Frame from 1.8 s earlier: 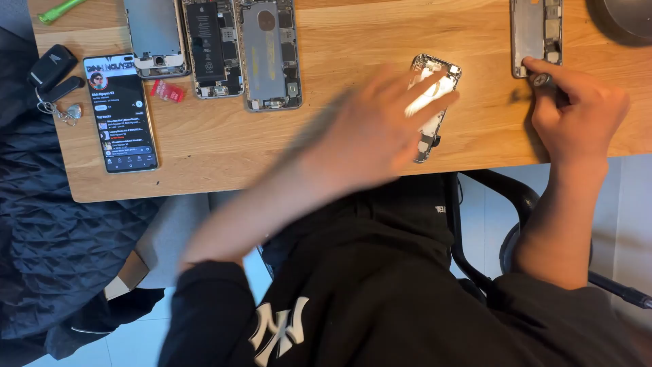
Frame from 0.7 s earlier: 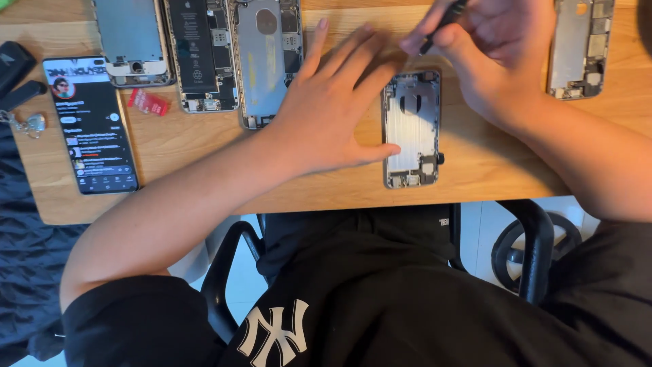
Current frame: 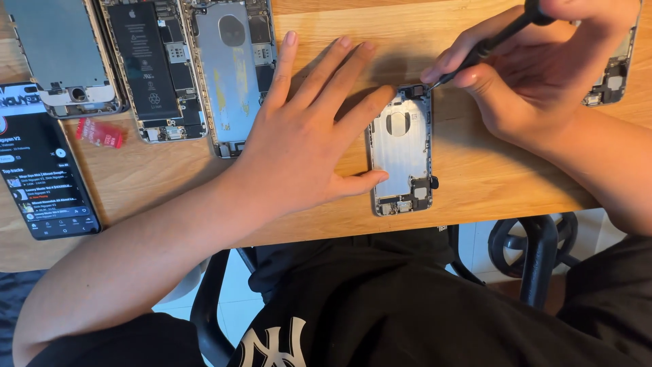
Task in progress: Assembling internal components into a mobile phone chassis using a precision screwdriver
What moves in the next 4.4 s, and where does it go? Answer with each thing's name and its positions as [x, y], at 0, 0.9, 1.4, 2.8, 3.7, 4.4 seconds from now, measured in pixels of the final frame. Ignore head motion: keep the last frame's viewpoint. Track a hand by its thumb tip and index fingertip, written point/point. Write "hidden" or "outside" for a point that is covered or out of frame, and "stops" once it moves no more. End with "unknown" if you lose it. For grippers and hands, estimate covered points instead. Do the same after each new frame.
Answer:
black precision screwdriver: [489, 45] [499, 74] [493, 70] [492, 76] [481, 86] [474, 39]
left hand: [387, 172]/[390, 89] [389, 178]/[392, 90] [388, 173]/[395, 88] [387, 171]/[394, 88] [405, 141]/[389, 135] [389, 168]/[367, 65]
right hand: [465, 64]/[541, 15] [486, 74]/[543, 67] [454, 97]/[547, 51] [449, 115]/[541, 65] [445, 109]/[550, 45] [492, 34]/[515, 14]

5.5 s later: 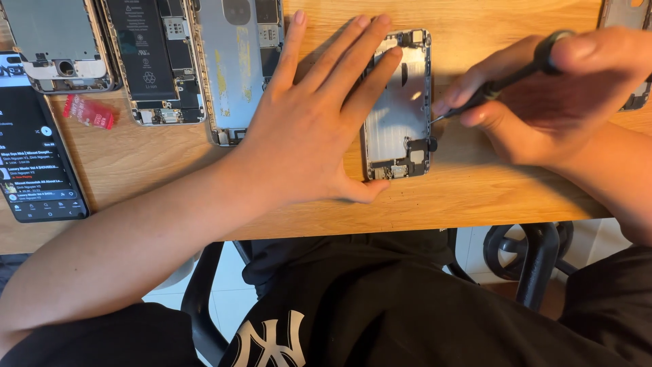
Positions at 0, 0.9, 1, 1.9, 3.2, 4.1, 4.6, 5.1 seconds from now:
black precision screwdriver: [501, 84] [482, 136] [484, 136] [483, 130] [523, 69] [464, 122] [460, 139] [464, 152]
left hand: [388, 188]/[397, 48] [387, 183]/[395, 43] [386, 184]/[396, 45] [387, 181]/[397, 45] [416, 148]/[399, 100] [391, 90]/[377, 86] [399, 92]/[388, 74] [388, 108]/[394, 84]
right hand: [467, 112]/[559, 41] [477, 129]/[498, 156] [450, 162]/[511, 150] [450, 152]/[524, 141] [471, 82]/[570, 27] [437, 147]/[484, 107] [486, 146]/[430, 131] [430, 172]/[491, 160]

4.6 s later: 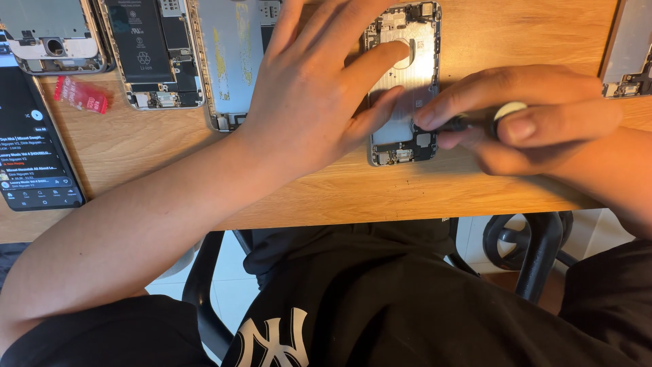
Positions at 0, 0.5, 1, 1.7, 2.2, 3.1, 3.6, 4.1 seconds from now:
black precision screwdriver: [471, 122] [476, 135] [477, 127] [477, 127] [480, 120] [518, 50] [485, 124] [475, 132]
left hand: [407, 73]/[396, 53] [395, 90]/[402, 63] [403, 85]/[404, 60] [393, 88]/[401, 60] [395, 90]/[402, 61] [423, 100]/[412, 88] [413, 101]/[399, 99] [403, 110]/[390, 113]
right hand: [498, 129]/[438, 114] [439, 158]/[506, 143] [505, 149]/[513, 137] [434, 144]/[528, 131] [458, 148]/[535, 116] [463, 133]/[449, 125] [471, 158]/[517, 118] [481, 143]/[438, 117]

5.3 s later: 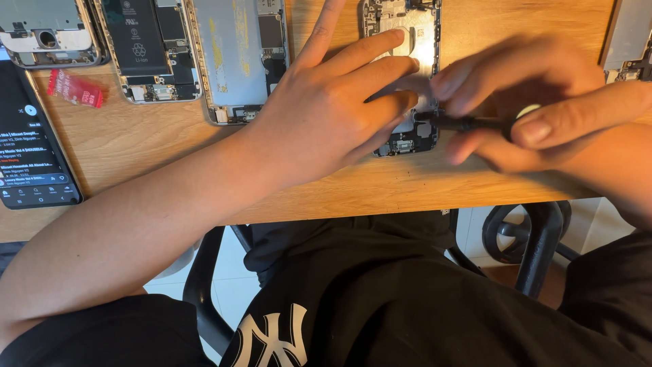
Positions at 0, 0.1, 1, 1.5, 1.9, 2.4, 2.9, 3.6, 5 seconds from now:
black precision screwdriver: [479, 123] [483, 114] [469, 131] [469, 106] [513, 74] [515, 78] [496, 99] [494, 112] [491, 110]
left hand: [401, 102]/[398, 102] [398, 106]/[399, 105] [405, 95]/[399, 100] [397, 98]/[393, 105] [411, 125]/[416, 105] [405, 70]/[393, 70] [388, 88]/[407, 45] [383, 88]/[399, 52] [387, 89]/[400, 56]
right hand: [443, 149]/[520, 122] [457, 123]/[506, 126] [494, 168]/[485, 156] [460, 138]/[489, 98] [465, 80]/outside [486, 87]/[598, 31] [456, 109]/[524, 80] [465, 125]/[454, 98] [473, 124]/[527, 110]

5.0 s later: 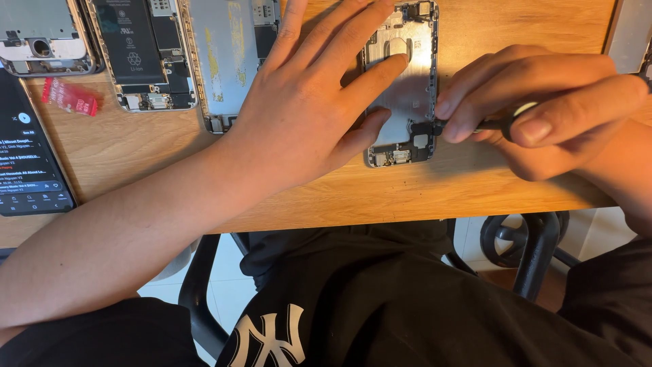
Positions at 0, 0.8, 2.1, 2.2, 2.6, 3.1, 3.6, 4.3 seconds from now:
black precision screwdriver: [489, 124] [490, 124] [524, 74] [535, 57] [507, 55] [467, 145] [455, 147] [449, 167]
left hand: [385, 98]/[399, 67] [386, 98]/[400, 61] [387, 101]/[400, 63] [397, 111]/[405, 75] [418, 101]/[400, 100] [399, 87]/[397, 48] [386, 85]/[383, 48] [388, 84]/[387, 45]
right hand: [471, 137]/[525, 127] [479, 123]/[520, 138] [484, 94]/[483, 88] [479, 84]/[479, 84] [500, 71]/outside [442, 170]/[495, 140] [439, 171]/[475, 152] [459, 178]/[468, 187]

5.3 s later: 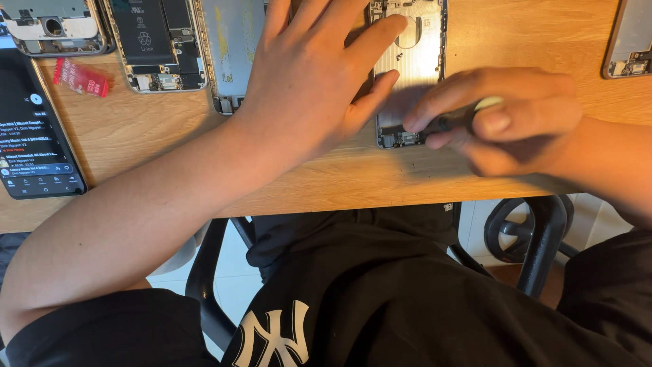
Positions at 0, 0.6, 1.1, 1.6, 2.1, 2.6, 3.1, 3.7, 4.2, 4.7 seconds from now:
silver phone chassis with logo cutout: [409, 66] [410, 83] stops
black precision screwdriver: [454, 120] [494, 24] [503, 87] [460, 137] [455, 142] [451, 163] [454, 164] [456, 164] [456, 157] [495, 87]
left hand: [395, 64]/[395, 22] [402, 86]/[398, 46] [404, 75]/[396, 67] [392, 74]/[400, 57] [391, 76]/[400, 56] [389, 79]/[401, 54] [389, 77]/[402, 53] [388, 79]/[401, 55] [387, 79]/[400, 55] [396, 83]/[400, 69]
right hand: [444, 136]/[478, 124] [489, 35]/outside [508, 134]/[441, 103] [433, 159]/[481, 139] [443, 152]/[454, 149] [434, 199]/[466, 180] [451, 184]/[476, 184] [446, 194]/[479, 188] [467, 180]/[478, 174] [458, 115]/[502, 52]

